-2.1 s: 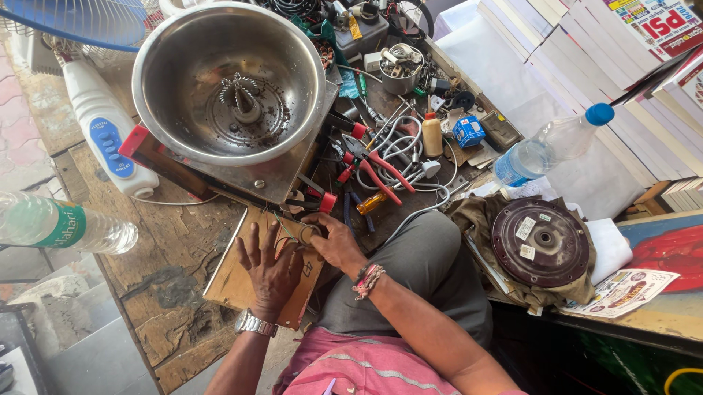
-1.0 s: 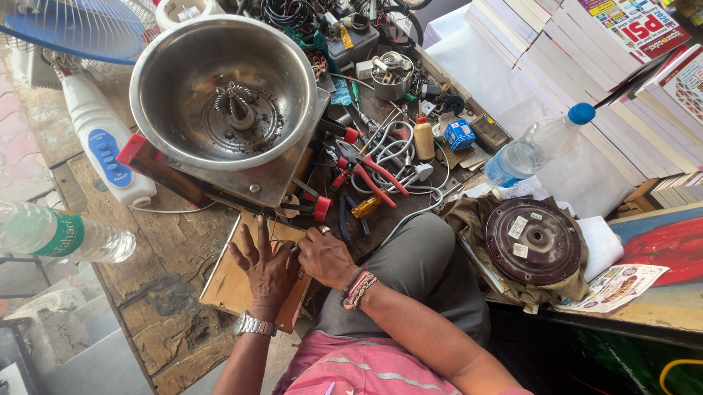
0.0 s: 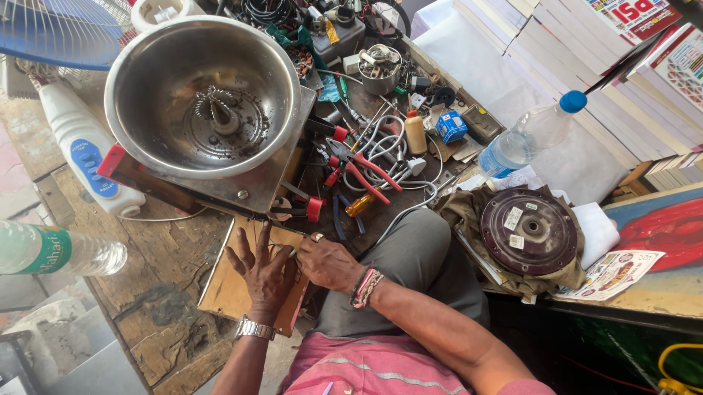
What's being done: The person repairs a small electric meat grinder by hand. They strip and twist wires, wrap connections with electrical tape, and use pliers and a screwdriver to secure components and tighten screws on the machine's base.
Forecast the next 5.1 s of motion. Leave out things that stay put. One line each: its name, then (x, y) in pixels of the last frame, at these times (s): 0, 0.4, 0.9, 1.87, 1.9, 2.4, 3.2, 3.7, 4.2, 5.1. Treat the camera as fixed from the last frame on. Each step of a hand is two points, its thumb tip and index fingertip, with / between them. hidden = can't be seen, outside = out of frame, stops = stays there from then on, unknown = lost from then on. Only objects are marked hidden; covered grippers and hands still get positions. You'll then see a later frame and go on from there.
wooden panel with switch and wires: (256, 273) (259, 269) (259, 271) (258, 271) (259, 269) (255, 270) (210, 227) (236, 200) stops
left hand: (290, 254)/(287, 250) (287, 246)/(284, 241) (282, 257)/(280, 249) (272, 334)/(277, 334) (274, 334)/(279, 334) (253, 307)/(266, 305) (214, 227)/(216, 227) (229, 209)/(201, 189) (231, 212)/(213, 195) (234, 206)/(221, 192)
right hand: (296, 279)/(299, 275) (321, 262)/(321, 253) (314, 245)/(298, 233) (310, 262)/(300, 258) (311, 262)/(301, 257) (311, 256)/(303, 252) (291, 257)/(276, 224) (303, 254)/(291, 230) (299, 260)/(286, 225) (299, 249)/(292, 220)

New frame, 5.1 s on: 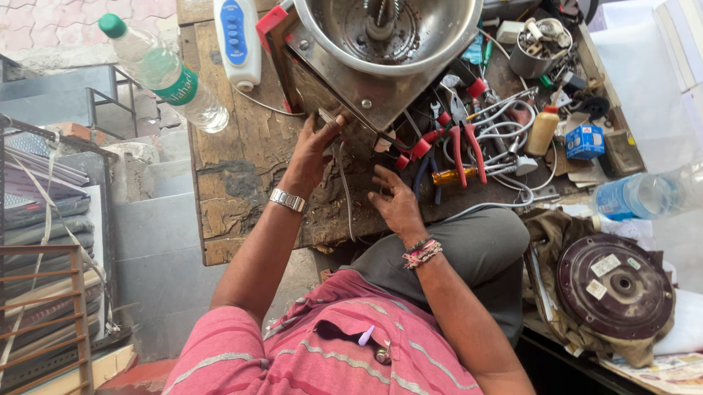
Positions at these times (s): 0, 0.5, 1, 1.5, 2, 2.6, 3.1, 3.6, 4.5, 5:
wooden panel with switch and wires: (333, 118) (336, 119) (339, 122) (334, 131) (340, 123) (348, 119) (347, 117) (346, 117) (306, 152) (304, 150)
left hand: (337, 123)/(325, 108) (329, 122)/(325, 116) (327, 126)/(319, 117) (321, 136)/(317, 132) (334, 128)/(328, 126) (338, 123)/(333, 122) (343, 123)/(319, 104) (333, 127)/(315, 111) (286, 138)/(285, 132) (289, 138)/(283, 131)
right hand: (369, 194)/(375, 164) (367, 198)/(372, 168) (363, 201)/(370, 171) (370, 179)/(373, 176) (373, 175)/(377, 171) (378, 169)/(382, 169) (379, 165)/(382, 165) (375, 167)/(382, 159) (360, 186)/(358, 173) (363, 181)/(361, 168)

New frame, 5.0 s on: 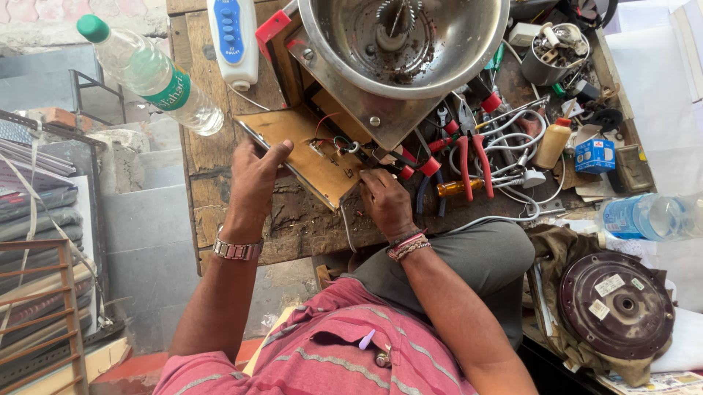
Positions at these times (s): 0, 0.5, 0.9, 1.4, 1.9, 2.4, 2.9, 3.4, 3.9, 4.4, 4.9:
wooden panel with switch and wires: (303, 154) (339, 118) (342, 116) (342, 112) (341, 109) (340, 115) (358, 134) (361, 136) (373, 125) (369, 145) (365, 134)
electric grinder with steel bowl: (390, 58) (390, 58) (390, 58) (390, 58) (390, 58) (391, 43) (416, 37) (415, 27) stops
left hand: (288, 143)/(281, 133) (324, 103)/(313, 89) (339, 109)/(312, 88) (342, 108)/(326, 86) (349, 106)/(273, 64) (317, 75)/(293, 35) (326, 109)/(280, 79) (331, 145)/(315, 129) (359, 158)/(340, 124) (327, 123)/(312, 96) (326, 119)/(304, 90)
right hand: (363, 185)/(362, 172) (370, 169)/(376, 169) (377, 170)/(384, 165) (370, 174)/(375, 168) (369, 143)/(380, 132) (374, 143)/(389, 121) (406, 135)/(424, 116) (387, 180)/(405, 166) (394, 166)/(398, 164) (391, 173)/(401, 170) (396, 166)/(396, 161)

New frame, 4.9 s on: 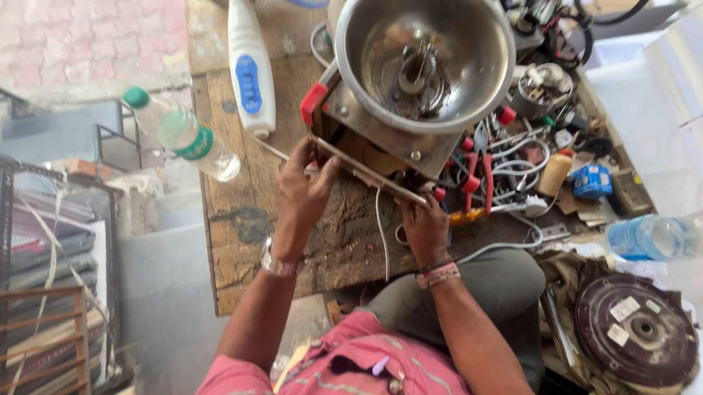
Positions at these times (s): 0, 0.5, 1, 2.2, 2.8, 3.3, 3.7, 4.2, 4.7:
wooden panel with switch and wires: (370, 173) (374, 167) stops
red-handled pliers: (480, 172) (480, 172) (480, 172) (480, 172) (518, 167) (409, 221) (411, 202) (407, 196) (396, 234)
left hand: (335, 162)/(313, 137) (342, 127)/(319, 108) (338, 132)/(320, 99) (337, 129)/(323, 96) (345, 126)/(330, 94) stops
right hand: (401, 201)/(401, 196) (396, 193)/(413, 206) (397, 188)/(412, 208) (488, 198)/(503, 188) (516, 168)/(516, 168) (409, 260)/(404, 224) (414, 244)/(407, 210) (414, 245)/(405, 208) (415, 269)/(405, 241)

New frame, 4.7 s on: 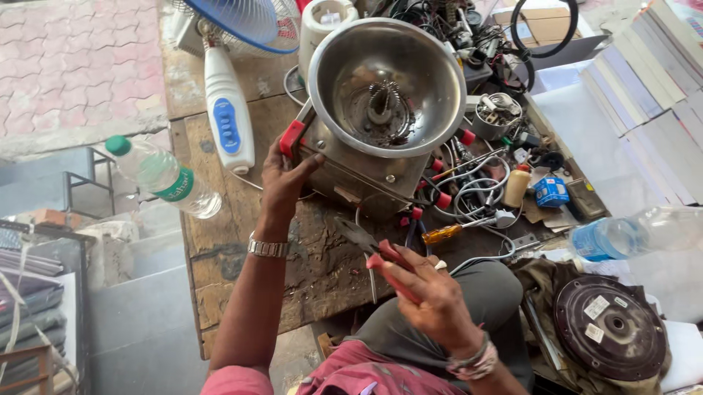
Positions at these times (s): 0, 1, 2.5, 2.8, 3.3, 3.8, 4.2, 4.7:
wooden panel with switch and wires: (351, 190) (348, 196) (343, 209) (355, 194) (347, 189) stops
electric grinder with steel bowl: (378, 111) (371, 114) (376, 113) (376, 113) (373, 109) (369, 110) stops
red-handled pliers: (377, 257) (365, 281) (319, 261) stops
left hand: (319, 157)/(300, 129) (303, 160)/(296, 141) (302, 137)/(251, 115) (325, 125)/(290, 98) (315, 162)/(289, 134) (321, 159)/(296, 128) stops
right hand: (398, 290)/(385, 263) (387, 305)/(361, 288) (372, 228)/(375, 218) (376, 215)/(388, 223) (372, 212)/(385, 227) (380, 222)/(391, 231) (467, 217)/(474, 206) (425, 239)/(424, 230)

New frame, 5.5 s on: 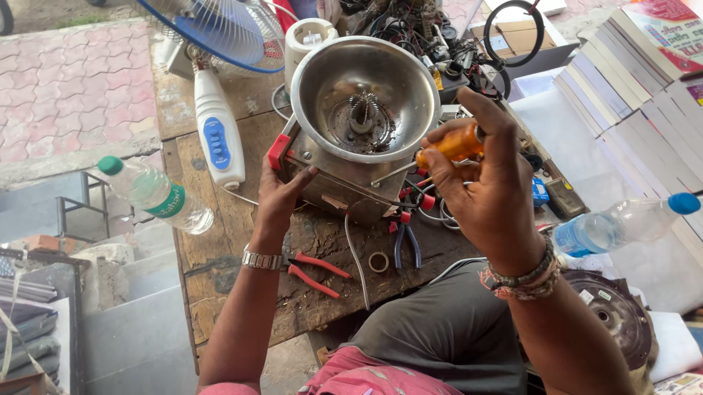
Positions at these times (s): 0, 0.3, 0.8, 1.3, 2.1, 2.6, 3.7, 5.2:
orange-handled screwdriver: (450, 148) (445, 142) (433, 138) (411, 128) (418, 134) (388, 115) (308, 104) (289, 106)
right hand: (431, 150)/(463, 95) (418, 155)/(445, 98) (458, 90)/(434, 104) (429, 91)/(406, 85) (403, 130)/(402, 107) (376, 133)/(371, 81) (296, 127)/(285, 89) (227, 59)/(235, 88)

